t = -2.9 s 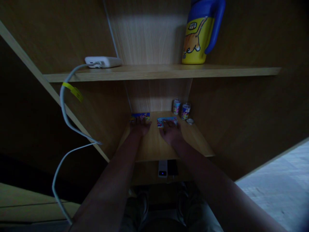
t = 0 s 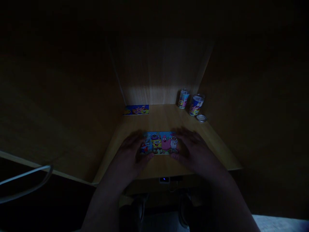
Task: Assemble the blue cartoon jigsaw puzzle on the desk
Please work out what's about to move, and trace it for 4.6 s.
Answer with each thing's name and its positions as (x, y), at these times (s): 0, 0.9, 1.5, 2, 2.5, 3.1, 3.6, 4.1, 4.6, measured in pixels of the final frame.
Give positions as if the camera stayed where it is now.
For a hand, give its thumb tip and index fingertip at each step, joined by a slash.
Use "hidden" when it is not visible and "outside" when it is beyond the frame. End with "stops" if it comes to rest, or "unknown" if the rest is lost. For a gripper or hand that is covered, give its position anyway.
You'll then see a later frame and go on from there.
left hand: (151, 153)/(150, 140) (152, 154)/(150, 143) (152, 154)/(150, 142) (151, 154)/(150, 143) (152, 155)/(150, 144) (152, 154)/(146, 149) (152, 154)/(147, 151) (152, 154)/(147, 144) (153, 155)/(150, 143)
right hand: (173, 154)/(172, 135) (174, 154)/(172, 139) (174, 154)/(172, 140) (174, 154)/(172, 141) (174, 154)/(172, 142) (174, 154)/(172, 142) (174, 154)/(172, 142) (174, 153)/(173, 136) (174, 153)/(173, 136)

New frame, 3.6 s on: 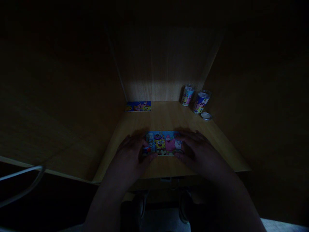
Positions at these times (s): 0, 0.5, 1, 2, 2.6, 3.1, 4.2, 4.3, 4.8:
left hand: (154, 153)/(149, 150) (154, 153)/(149, 142) (156, 154)/(153, 141) (155, 153)/(153, 142) (148, 151)/(153, 151) (147, 147)/(151, 145) (149, 149)/(154, 146) (149, 149)/(154, 146) (152, 152)/(153, 145)
right hand: (177, 153)/(175, 140) (178, 152)/(176, 135) (178, 152)/(176, 134) (178, 152)/(176, 136) (182, 147)/(179, 148) stops

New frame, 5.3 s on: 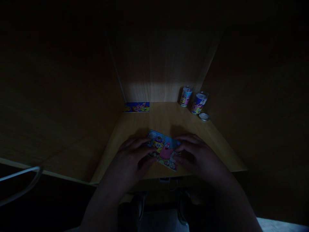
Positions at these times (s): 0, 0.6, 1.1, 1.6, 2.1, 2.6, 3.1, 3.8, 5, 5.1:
light blue cartoon jigsaw puzzle: (162, 149) (162, 150) (164, 149) (165, 149) (165, 149) (165, 148) (165, 145) (166, 140) (168, 154) (168, 154)
small pink and white jigsaw piece: hidden hidden hidden hidden hidden hidden (146, 145) hidden (133, 135) (133, 135)
left hand: (154, 158)/(157, 150) (154, 159)/(162, 153) (165, 184)/(173, 161) (167, 179)/(171, 173) (166, 169)/(169, 170) (166, 167)/(171, 166) (145, 148)/(145, 150) (134, 145)/(137, 143) (158, 184)/(161, 169) (160, 182)/(162, 171)
right hand: (176, 156)/(176, 154) (174, 162)/(172, 155) (174, 157)/(174, 156) (175, 156)/(174, 156) (175, 156)/(175, 156) (175, 157)/(175, 156) (174, 154)/(175, 150) (175, 149)/(175, 143) (177, 150)/(179, 156) (177, 151)/(179, 156)

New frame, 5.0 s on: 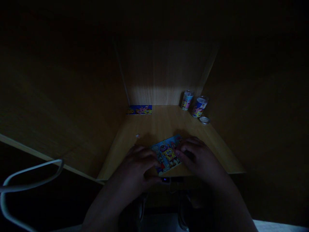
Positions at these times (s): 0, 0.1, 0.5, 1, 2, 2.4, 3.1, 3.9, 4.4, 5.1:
light blue cartoon jigsaw puzzle: (169, 154) (169, 154) (169, 153) (168, 150) (166, 148) (166, 148) (167, 148) (167, 145) (166, 147) (168, 147)
small red and blue jigsaw piece: hidden hidden hidden hidden hidden (134, 146) (131, 141) (126, 135) stops
left hand: (160, 182)/(162, 168) (161, 180)/(163, 170) (161, 172)/(163, 171) (161, 165)/(163, 165) (133, 143)/(133, 145) (131, 145)/(134, 145) (132, 142)/(134, 141) (162, 153)/(164, 150) (146, 143)/(148, 143) (164, 169)/(167, 159)
right hand: (177, 151)/(179, 156) (177, 152)/(179, 156) (177, 152)/(180, 157) (168, 164)/(168, 157) (172, 151)/(170, 151) (171, 151)/(166, 150) (169, 153)/(167, 152) (169, 154)/(165, 154) (170, 153)/(166, 153) (177, 152)/(173, 149)

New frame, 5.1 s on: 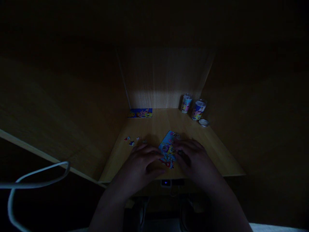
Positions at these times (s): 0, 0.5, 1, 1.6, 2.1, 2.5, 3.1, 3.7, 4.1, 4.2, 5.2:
left hand: (164, 172)/(167, 161) (168, 183)/(170, 175) (169, 182)/(171, 176) (168, 173)/(171, 173) (169, 170)/(170, 172) (168, 170)/(171, 172) (167, 168)/(170, 168) (137, 150)/(143, 144) (146, 153)/(152, 151) (146, 151)/(150, 148) (142, 157)/(147, 159)
right hand: (177, 155)/(173, 151) (173, 171)/(172, 165) (172, 182)/(174, 174) (172, 174)/(172, 174) (171, 172)/(169, 171) (173, 171)/(170, 172) (176, 167)/(173, 168) (190, 147)/(187, 147) (189, 149)/(183, 148) (188, 150)/(182, 148) (188, 148)/(186, 145)

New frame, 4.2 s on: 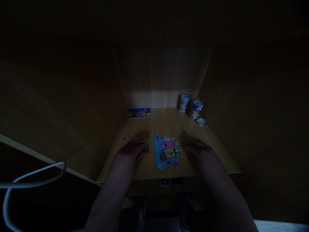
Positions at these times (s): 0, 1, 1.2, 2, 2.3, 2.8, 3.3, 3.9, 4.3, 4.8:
small red patterned jigsaw piece: (183, 147) hidden hidden (191, 143) stops
left hand: (144, 151)/(148, 147) (140, 157)/(145, 159) (144, 154)/(149, 150) (163, 180)/(168, 176) (165, 175)/(171, 175) (164, 172)/(169, 173) (161, 176)/(169, 176) (155, 177)/(170, 177) (155, 179)/(172, 178) (151, 182)/(160, 185)
right hand: (186, 149)/(180, 148) (186, 147)/(184, 144) (188, 146)/(185, 140) (173, 180)/(171, 178) (172, 177)/(168, 178) (174, 171)/(170, 174) (176, 166)/(172, 168) (164, 163)/(164, 166) (163, 163)/(161, 166) (173, 152)/(171, 154)

